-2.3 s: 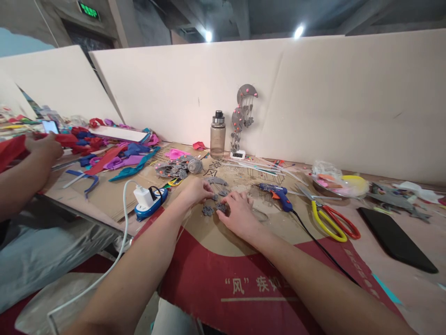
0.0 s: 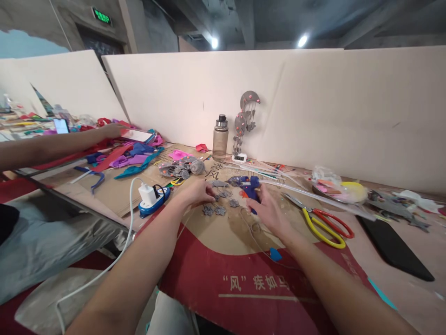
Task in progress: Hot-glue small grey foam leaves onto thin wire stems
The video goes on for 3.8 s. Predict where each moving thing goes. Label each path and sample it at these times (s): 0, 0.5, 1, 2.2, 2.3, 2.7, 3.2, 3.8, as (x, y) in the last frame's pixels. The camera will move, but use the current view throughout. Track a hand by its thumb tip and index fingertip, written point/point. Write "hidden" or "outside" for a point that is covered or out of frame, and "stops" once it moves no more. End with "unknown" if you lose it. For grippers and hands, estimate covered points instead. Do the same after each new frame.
blue hot glue gun: (248, 185) (238, 193) hidden (236, 195) stops
right hand: (247, 198)/(248, 188) (240, 205)/(240, 194) unknown

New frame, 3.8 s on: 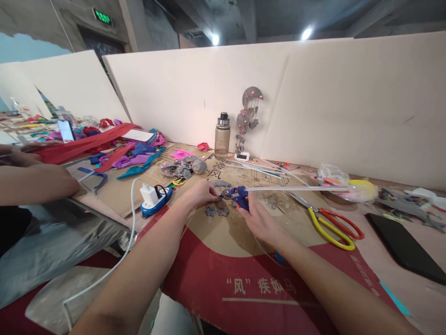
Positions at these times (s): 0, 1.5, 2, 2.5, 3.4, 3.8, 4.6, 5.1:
blue hot glue gun: (239, 195) (241, 196) (254, 189) (268, 187) (268, 193) stops
thin wire stem: hidden hidden hidden (186, 226) (191, 217) (189, 224) stops
left hand: (217, 201)/(215, 201) (217, 201)/(216, 200) (218, 195)/(216, 198) (207, 197)/(213, 195) (208, 180)/(211, 179) (208, 203)/(211, 201) (214, 192)/(220, 192) (214, 194)/(216, 195)
right hand: (239, 205)/(241, 192) (242, 208)/(243, 192) (252, 198)/(251, 197) (267, 192)/(268, 197) (225, 213)/(228, 206) (229, 211)/(232, 205) stops

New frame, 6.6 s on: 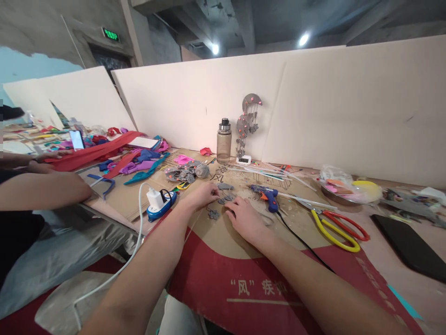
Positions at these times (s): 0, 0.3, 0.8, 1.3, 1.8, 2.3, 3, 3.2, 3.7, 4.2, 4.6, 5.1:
blue hot glue gun: (268, 195) (268, 195) (268, 195) (268, 195) (268, 195) (268, 195) (269, 185) (256, 191) (249, 192) stops
right hand: (228, 210)/(225, 209) (229, 211)/(225, 206) (227, 213)/(226, 207) (226, 215)/(224, 203) (225, 214)/(226, 209) (250, 194)/(247, 194) (267, 198)/(265, 194) (259, 208)/(257, 199) (248, 203)/(247, 198) stops

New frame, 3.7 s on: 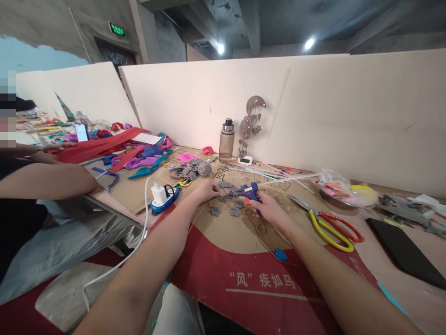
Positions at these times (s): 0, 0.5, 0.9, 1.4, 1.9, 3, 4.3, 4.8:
blue hot glue gun: (249, 191) (247, 191) (248, 191) (247, 192) (249, 192) (249, 192) (268, 191) (272, 195)
thin wire stem: (198, 218) (198, 217) (198, 217) (198, 217) (198, 217) (197, 217) (197, 215) (201, 206)
left hand: (220, 195)/(219, 196) (221, 196)/(220, 196) (221, 196)/(220, 197) (223, 196)/(219, 197) (223, 197)/(219, 197) (222, 197)/(219, 197) (215, 182)/(215, 183) (212, 175)/(212, 177)
right hand: (248, 202)/(247, 197) (247, 201)/(247, 200) (248, 201)/(247, 199) (247, 201)/(247, 199) (248, 202)/(248, 199) (249, 203)/(249, 200) (264, 195)/(266, 191) (233, 209)/(231, 213)

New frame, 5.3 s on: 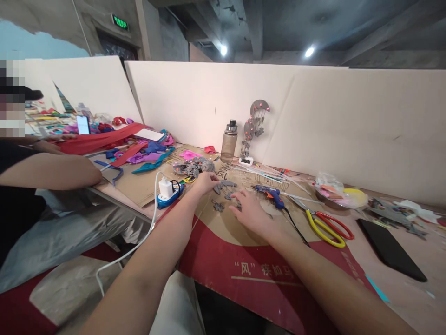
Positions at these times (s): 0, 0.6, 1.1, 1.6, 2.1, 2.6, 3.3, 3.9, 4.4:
small blue foam piece: (280, 248) (280, 248) (280, 248) (280, 248) (280, 248) (279, 241) (290, 201) (272, 191) (279, 199)
thin wire stem: (203, 207) (203, 208) (202, 205) (202, 203) (200, 203) (208, 193) hidden hidden hidden
small grey foam leaf: (218, 207) (228, 215) (228, 214) (228, 214) (228, 214) (228, 214) hidden hidden hidden
left hand: (218, 183)/(218, 183) (219, 188)/(219, 188) (216, 179)/(216, 181) (215, 178)/(214, 180) (212, 176)/(210, 177) (222, 174)/(219, 175) (301, 193)/(288, 193) (279, 185)/(274, 189) (288, 197)/(282, 197)
right hand: (231, 207)/(230, 200) (226, 217)/(223, 215) (239, 214)/(236, 210) (317, 200)/(313, 198) (288, 225)/(282, 225) (284, 243)/(283, 240) (293, 196)/(297, 195) (289, 195)/(288, 196) (286, 197)/(285, 197)

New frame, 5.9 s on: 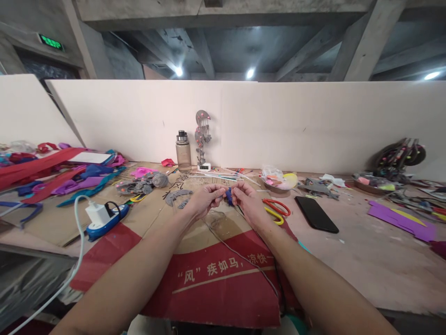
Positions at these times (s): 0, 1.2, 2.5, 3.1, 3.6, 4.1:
small blue foam piece: (229, 195) (218, 193) hidden hidden hidden hidden
right hand: (233, 188)/(233, 189) (226, 197)/(229, 199) (226, 196)/(229, 197) (224, 199)/(229, 202) (229, 191)/(228, 194) (229, 194)/(229, 196)

